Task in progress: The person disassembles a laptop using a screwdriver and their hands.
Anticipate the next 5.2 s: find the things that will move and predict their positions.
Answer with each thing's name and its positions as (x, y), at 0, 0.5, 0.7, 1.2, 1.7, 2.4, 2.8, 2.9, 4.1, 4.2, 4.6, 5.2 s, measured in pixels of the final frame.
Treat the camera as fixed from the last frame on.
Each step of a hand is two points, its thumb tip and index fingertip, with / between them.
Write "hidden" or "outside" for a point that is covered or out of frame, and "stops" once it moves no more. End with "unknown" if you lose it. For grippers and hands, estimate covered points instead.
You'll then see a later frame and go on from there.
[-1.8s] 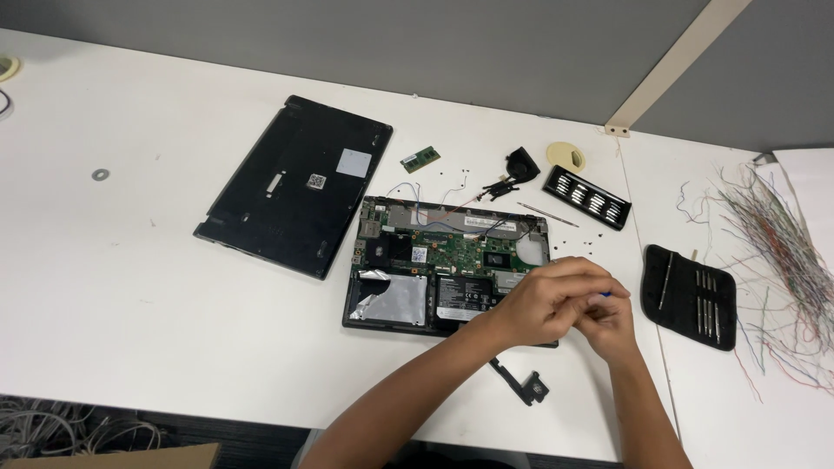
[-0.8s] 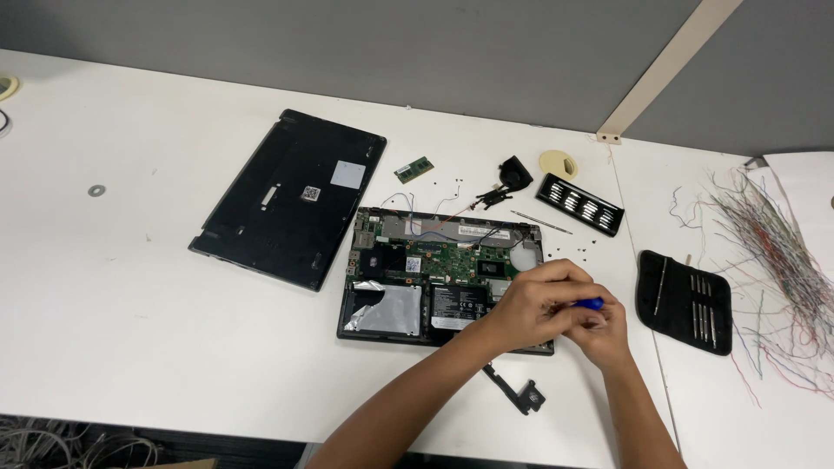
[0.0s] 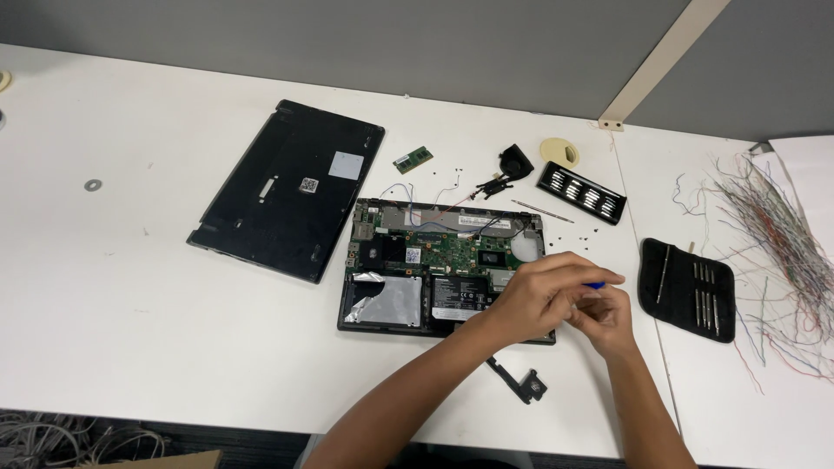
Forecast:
blue-handled screwdriver: (586, 288) (589, 289) (583, 287) (569, 289) (580, 285) (586, 298) (585, 290) (583, 289) (589, 293) (592, 293) (590, 289) (574, 303)
left hand: (569, 287)/(615, 279) (567, 289)/(615, 280) (579, 290)/(613, 280) (582, 296)/(606, 276) (573, 282)/(602, 277) (580, 299)/(611, 292) (569, 292)/(610, 281) (570, 290)/(605, 281) (588, 297)/(609, 296) (588, 298)/(612, 297) (582, 296)/(612, 295) (591, 296)/(624, 300)

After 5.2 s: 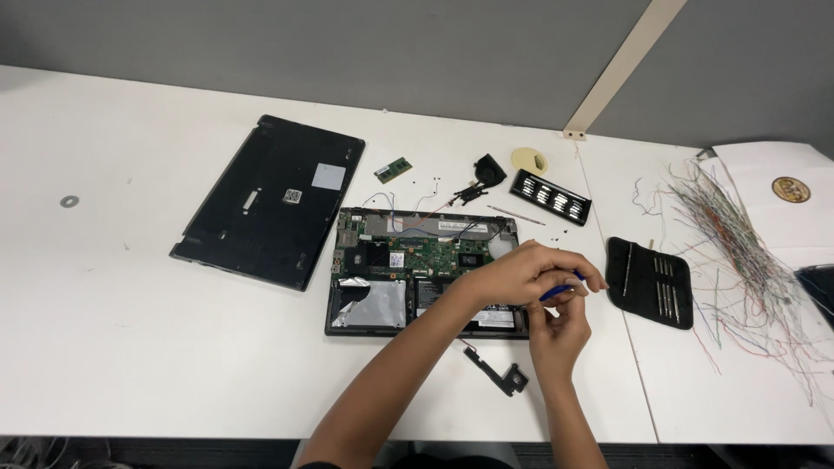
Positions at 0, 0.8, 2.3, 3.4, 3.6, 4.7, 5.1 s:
blue-handled screwdriver: (554, 292) (656, 239) (604, 240) (572, 253) (571, 251) (557, 295) (554, 297)
left hand: (569, 284)/(598, 285) (493, 255)/(499, 243) (487, 252)/(492, 240) (494, 261)/(498, 258) (489, 253)/(491, 248) stops
right hand: (532, 294)/(547, 287) (616, 235)/(640, 229) (570, 236)/(590, 236) (540, 254)/(553, 250) (538, 253)/(551, 250) (514, 269)/(518, 266) (511, 270)/(516, 267)

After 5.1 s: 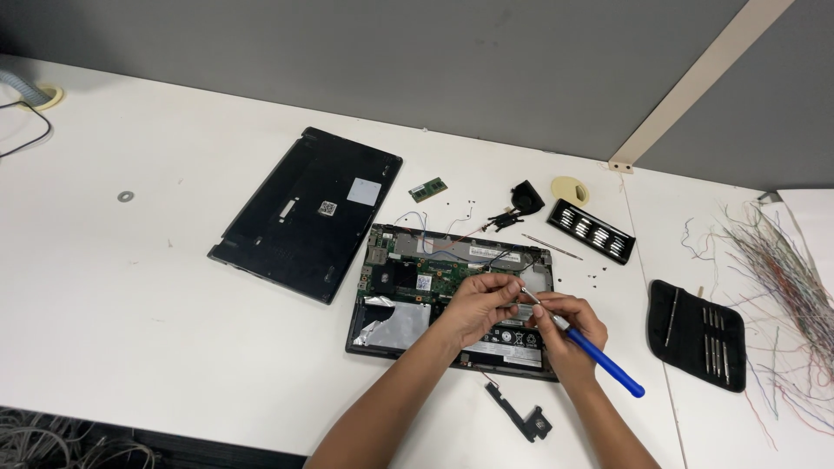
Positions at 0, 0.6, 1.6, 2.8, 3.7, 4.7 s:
blue-handled screwdriver: (582, 343) (585, 344) (590, 341) (598, 321) (609, 314) (617, 310)
right hand: (538, 308)/(543, 306) (538, 309)/(544, 306) (538, 309)/(543, 308) (554, 302)/(555, 304) (565, 296)/(559, 295) (572, 291)/(566, 292)

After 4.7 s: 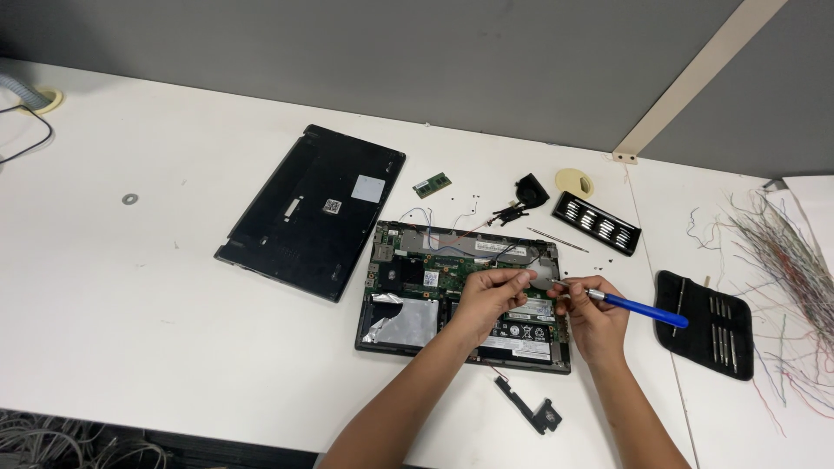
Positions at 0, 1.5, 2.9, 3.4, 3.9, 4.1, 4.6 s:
blue-handled screwdriver: (620, 302) (647, 351) (640, 351) (639, 350) (623, 345) (629, 348) (633, 342)
left hand: (525, 276)/(533, 275) (532, 274)/(539, 274) (533, 273)/(540, 273) (534, 273)/(541, 273) (619, 352)/(628, 316) (654, 382)/(664, 333) (617, 334)/(673, 333)
right hand: (576, 284)/(570, 285) (594, 350)/(595, 353) (587, 350)/(591, 353) (587, 349)/(591, 352) (589, 356)/(585, 357) (590, 359)/(589, 351) (587, 360)/(594, 356)

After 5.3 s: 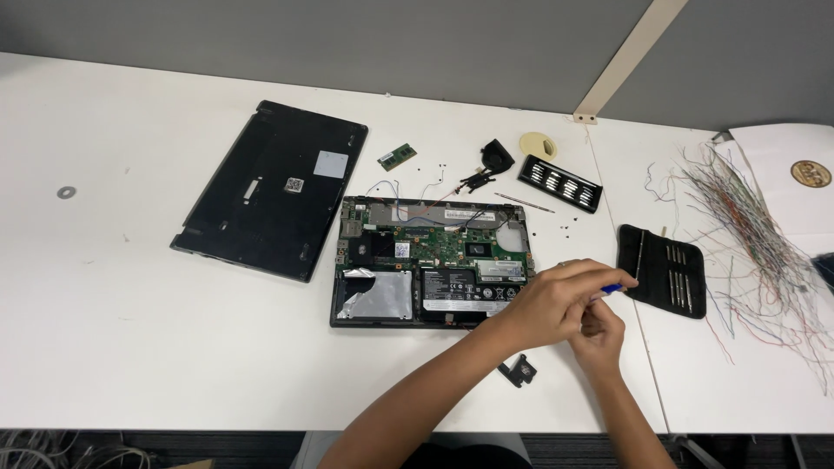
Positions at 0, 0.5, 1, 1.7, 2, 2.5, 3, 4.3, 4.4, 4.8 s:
blue-handled screwdriver: (603, 290) (606, 295) (600, 293) (581, 298) (594, 289) (575, 292) (587, 293) (599, 290) (600, 294) (592, 286)
left hand: (586, 294)/(632, 282) (597, 293)/(632, 287) (596, 296)/(627, 286) (596, 300)/(626, 285) (579, 287)/(620, 280) (589, 287)/(618, 278) (594, 302)/(617, 287) (596, 293)/(626, 290) (598, 296)/(626, 297) (590, 294)/(617, 291)
right hand: (567, 312)/(569, 307) (564, 314)/(573, 298) (572, 315)/(574, 300) (573, 307)/(578, 292) (578, 313)/(572, 296) (575, 309)/(572, 288) (571, 311)/(573, 292) (570, 302)/(572, 298) stops

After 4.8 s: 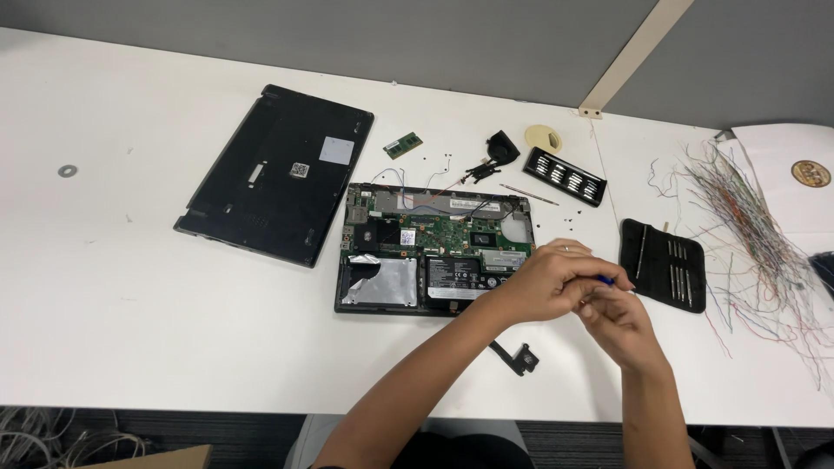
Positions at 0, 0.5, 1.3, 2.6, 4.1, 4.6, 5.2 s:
blue-handled screwdriver: (597, 280) (600, 280) (585, 282) (584, 291) (634, 225) (636, 223) (627, 222)
left hand: (596, 288)/(623, 285) (591, 284)/(620, 290) (592, 280)/(614, 286) (610, 304)/(624, 286) (528, 220)/(527, 214) stops
right hand: (582, 309)/(572, 296) (565, 301)/(565, 274) (565, 277)/(562, 266) (572, 303)/(577, 314) (604, 219)/(615, 217) (604, 217)/(607, 226) (594, 216)/(599, 220)

